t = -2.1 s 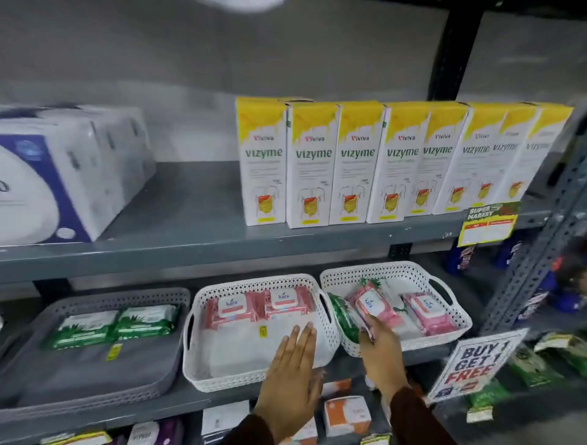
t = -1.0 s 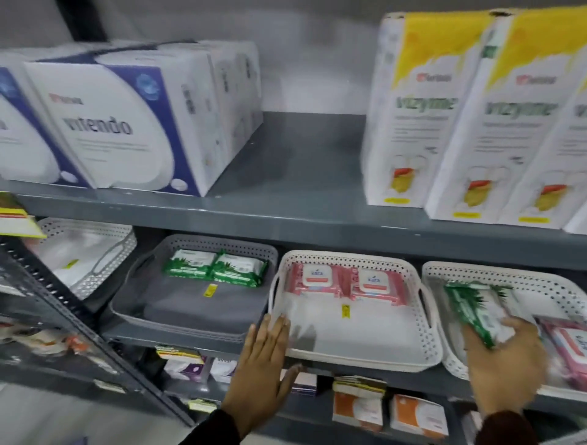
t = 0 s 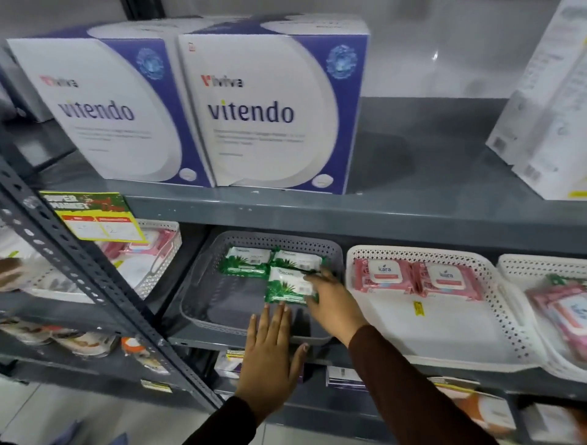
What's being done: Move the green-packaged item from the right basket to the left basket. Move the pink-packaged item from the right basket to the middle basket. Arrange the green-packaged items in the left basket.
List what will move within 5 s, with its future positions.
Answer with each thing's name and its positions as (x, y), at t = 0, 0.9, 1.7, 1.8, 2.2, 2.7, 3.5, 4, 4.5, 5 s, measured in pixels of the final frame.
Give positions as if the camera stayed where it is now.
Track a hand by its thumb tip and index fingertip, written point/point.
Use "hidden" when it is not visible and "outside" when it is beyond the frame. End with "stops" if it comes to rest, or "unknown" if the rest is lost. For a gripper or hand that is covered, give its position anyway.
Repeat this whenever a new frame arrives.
green wipes pack: (293, 286) (308, 289) stops
pink Kara wipes pack: (569, 315) (562, 317) (467, 314) (472, 315) stops
green wipes pack: (564, 281) (564, 281) (564, 281) (564, 281) (565, 299) (574, 309) (256, 268) (240, 277) stops
left hand: (304, 342)/(287, 310) (514, 381)/(481, 334) (514, 382)/(473, 333) (530, 386)/(487, 332) (542, 388)/(500, 336) (488, 374)/(454, 328) (241, 320)/(227, 296) (297, 328)/(286, 297) (482, 354)/(457, 314) (496, 360)/(459, 320)
right hand: (307, 295)/(304, 273) (576, 332)/outside (510, 313)/(504, 300) (571, 308)/(563, 299) outside (585, 329)/outside (255, 290)/(268, 277) (321, 284)/(316, 272) outside outside

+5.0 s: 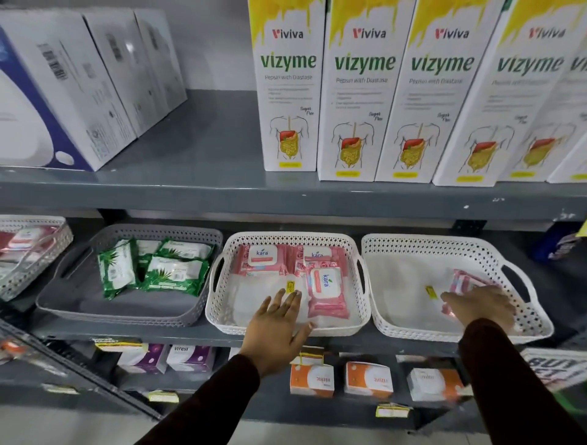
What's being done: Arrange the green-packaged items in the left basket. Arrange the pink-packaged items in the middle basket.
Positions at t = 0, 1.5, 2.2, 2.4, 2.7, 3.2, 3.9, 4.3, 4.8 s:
green wipes pack: (174, 274) (164, 270) (157, 279) (146, 274) (148, 277) (148, 277) (161, 282) (156, 282) (166, 282)
green wipes pack: (118, 267) (118, 267) (118, 267) (119, 273) (115, 283) (109, 276) (121, 283) (121, 282) (110, 279)
pink Kara wipes pack: (470, 292) (263, 285) stops
left hand: (311, 321)/(299, 291) (144, 273)/(149, 258) (138, 281)/(154, 265) (110, 250)/(117, 241) (93, 267)/(96, 269) (90, 277)/(89, 280) (130, 259)/(135, 240) (132, 263)/(136, 242) (233, 264)/(242, 262)
right hand: (445, 300)/(497, 299) (171, 275)/(174, 261) (175, 290)/(168, 269) (141, 284)/(145, 274) (97, 290)/(104, 288) (98, 288)/(119, 270) (155, 256)/(170, 240) (154, 258)/(165, 242) (266, 292)/(253, 290)

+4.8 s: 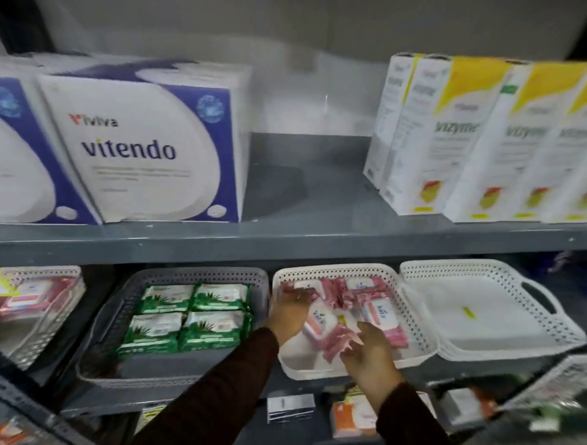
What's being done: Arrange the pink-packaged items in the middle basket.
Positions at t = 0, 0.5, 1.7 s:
left hand: (301, 304)/(306, 300) (305, 335)/(308, 322) (341, 321)/(329, 292)
right hand: (352, 330)/(346, 329) (340, 333)/(323, 319) (384, 329)/(362, 299)

